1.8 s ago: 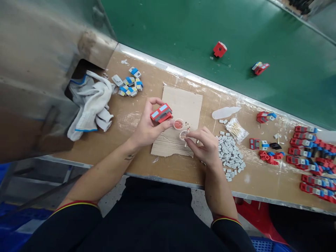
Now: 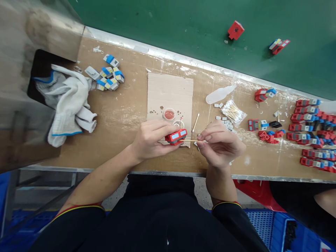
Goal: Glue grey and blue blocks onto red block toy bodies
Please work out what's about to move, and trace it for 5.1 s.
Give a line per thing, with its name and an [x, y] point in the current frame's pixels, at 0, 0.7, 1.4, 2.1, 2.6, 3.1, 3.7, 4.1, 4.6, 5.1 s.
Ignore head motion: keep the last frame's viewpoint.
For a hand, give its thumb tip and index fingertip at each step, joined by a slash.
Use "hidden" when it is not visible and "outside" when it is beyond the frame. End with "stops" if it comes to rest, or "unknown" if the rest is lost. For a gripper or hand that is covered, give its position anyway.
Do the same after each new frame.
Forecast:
red block toy body: [176, 137] [175, 135] [173, 131] [138, 98] [159, 115] [177, 132] [180, 135] [180, 138] [181, 146] [181, 147]
wooden cotton swab: [192, 141] [193, 140] [214, 136] [182, 130] stops
small grey block: hidden hidden hidden hidden hidden [187, 140] [182, 140] [182, 147] [182, 152] [180, 146]
left hand: [184, 140]/[181, 133] [182, 137]/[181, 130] [181, 135]/[179, 127] [151, 106]/[142, 92] [169, 125]/[163, 107] [183, 143]/[182, 121] [182, 147]/[188, 127] [183, 152]/[189, 133] [183, 156]/[193, 142] [181, 156]/[181, 142]
right hand: [195, 140]/[201, 143] [195, 140]/[200, 144] [219, 136]/[225, 139] [237, 117]/[232, 114] [218, 118]/[216, 120] [188, 141]/[182, 144] [184, 143]/[178, 146] [187, 146]/[199, 148] [184, 153]/[197, 143] [178, 155]/[181, 149]

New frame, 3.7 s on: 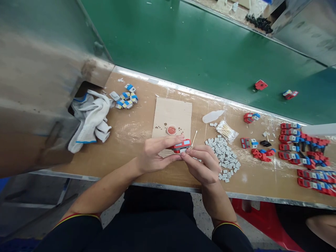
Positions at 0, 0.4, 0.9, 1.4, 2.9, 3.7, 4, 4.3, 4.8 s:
red block toy body: [181, 146] [181, 149] [182, 154] [181, 156] [180, 174] [181, 175] [180, 174] [182, 170] [184, 166]
small grey block: [183, 150] [182, 155] [183, 159] [181, 155] [181, 169] [181, 170] [181, 171] [182, 167] [179, 167]
left hand: [182, 157]/[188, 140] [183, 161]/[188, 143] [183, 165]/[191, 150] [181, 163]/[182, 152] [185, 193]/[176, 172] [185, 191]/[179, 173] [185, 190]/[180, 174] [184, 182]/[182, 170] [177, 166]/[179, 166]
right hand: [184, 154]/[179, 153] [186, 156]/[195, 153] [184, 161]/[194, 150] [178, 163]/[181, 157] [173, 192]/[183, 174] [174, 192]/[181, 174] [177, 193]/[181, 174] [176, 181]/[183, 168] [183, 171]/[186, 179]

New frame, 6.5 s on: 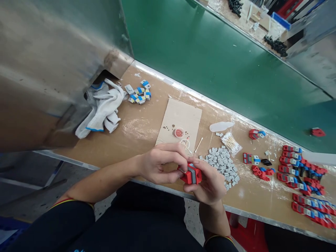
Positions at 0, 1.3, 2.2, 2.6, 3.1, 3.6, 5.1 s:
left hand: [185, 174]/[186, 175] [186, 175]/[183, 176] [186, 178]/[184, 178] [187, 179]/[183, 179] [186, 177]/[179, 174] [183, 172]/[173, 177] [180, 167]/[172, 169]
right hand: [185, 189]/[194, 160] [182, 186]/[193, 163] [181, 191]/[194, 166] [180, 193]/[195, 168] [181, 185]/[195, 168] [181, 180]/[192, 170] [174, 185]/[186, 163]

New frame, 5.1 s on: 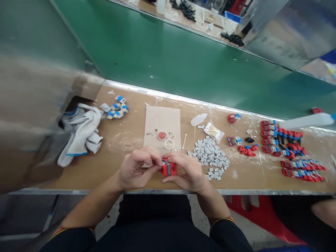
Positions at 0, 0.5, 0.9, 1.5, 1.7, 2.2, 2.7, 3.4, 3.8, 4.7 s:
red block toy body: [169, 168] [171, 168] [170, 168] [174, 163] [172, 164] [143, 135] [150, 130] [151, 133] [152, 134] [165, 152]
small grey block: [163, 163] [167, 162] [169, 161] [173, 159] [170, 160] hidden hidden hidden hidden [167, 147]
left hand: [161, 165]/[150, 169] [165, 166]/[150, 169] [165, 166]/[149, 171] [171, 183]/[171, 158] [171, 180]/[172, 161] [145, 142]/[142, 130] [155, 138]/[151, 127] [157, 141]/[154, 130] [159, 143]/[152, 129] [171, 166]/[166, 148]
right hand: [159, 183]/[163, 160] [162, 183]/[166, 158] [160, 183]/[165, 157] [168, 180]/[175, 155] [170, 180]/[172, 153] [178, 148]/[178, 137] [170, 144]/[168, 147] [168, 144]/[169, 146] [170, 142]/[171, 145] [178, 150]/[184, 154]

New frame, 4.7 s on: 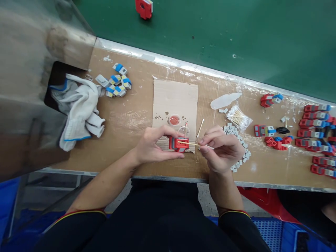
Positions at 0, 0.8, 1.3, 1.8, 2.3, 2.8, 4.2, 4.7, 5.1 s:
red block toy body: [178, 143] [177, 142] [175, 141] [174, 142] [170, 138] [170, 128] [177, 138] [175, 137] [173, 137]
wooden cotton swab: [193, 144] [195, 142] [196, 142] [197, 142] [209, 136] [193, 135] [191, 144] [195, 143] [207, 140]
small grey block: [182, 137] [180, 136] [179, 135] [179, 136] [175, 132] [172, 124] [181, 135] [180, 134] [179, 133]
left hand: [186, 161]/[180, 139] [184, 158]/[178, 138] [184, 155]/[180, 137] [184, 153]/[180, 139] [180, 146]/[175, 134] [178, 140]/[174, 124] [183, 151]/[179, 136] [181, 148]/[179, 135] [180, 145]/[178, 133]
right hand: [198, 145]/[205, 150] [199, 144]/[207, 149] [201, 143]/[208, 150] [200, 142]/[208, 149] [208, 135]/[215, 142] [192, 134]/[195, 139] [196, 144]/[204, 149] [199, 143]/[207, 148] [212, 140]/[218, 146]

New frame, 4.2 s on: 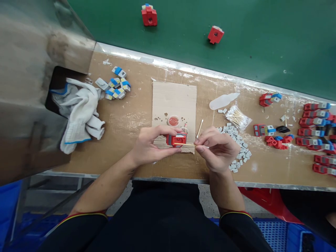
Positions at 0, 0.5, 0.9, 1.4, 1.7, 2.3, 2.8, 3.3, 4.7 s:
red block toy body: [176, 139] [174, 138] [172, 137] [169, 131] [173, 137] [174, 138] [172, 138] [171, 137] [173, 135]
wooden cotton swab: [189, 145] [193, 144] [204, 140] [190, 137] [198, 142] [190, 143] [193, 142] [195, 141] [211, 140]
small grey block: [180, 136] [178, 135] [178, 133] [172, 129] [178, 132] [180, 135] [178, 134] [177, 133] [172, 132]
left hand: [183, 151]/[178, 137] [180, 149]/[177, 136] [179, 146]/[177, 134] [177, 143]/[172, 129] [180, 145]/[177, 134] [181, 147]/[178, 136] [179, 145]/[179, 135] [179, 145]/[179, 131] [178, 146]/[169, 136]
right hand: [195, 144]/[203, 149] [198, 143]/[206, 149] [211, 140]/[217, 146] [188, 135]/[191, 140] [204, 143]/[212, 147] [194, 144]/[202, 148] [196, 142]/[204, 147] [194, 141]/[202, 145] [217, 142]/[224, 146]

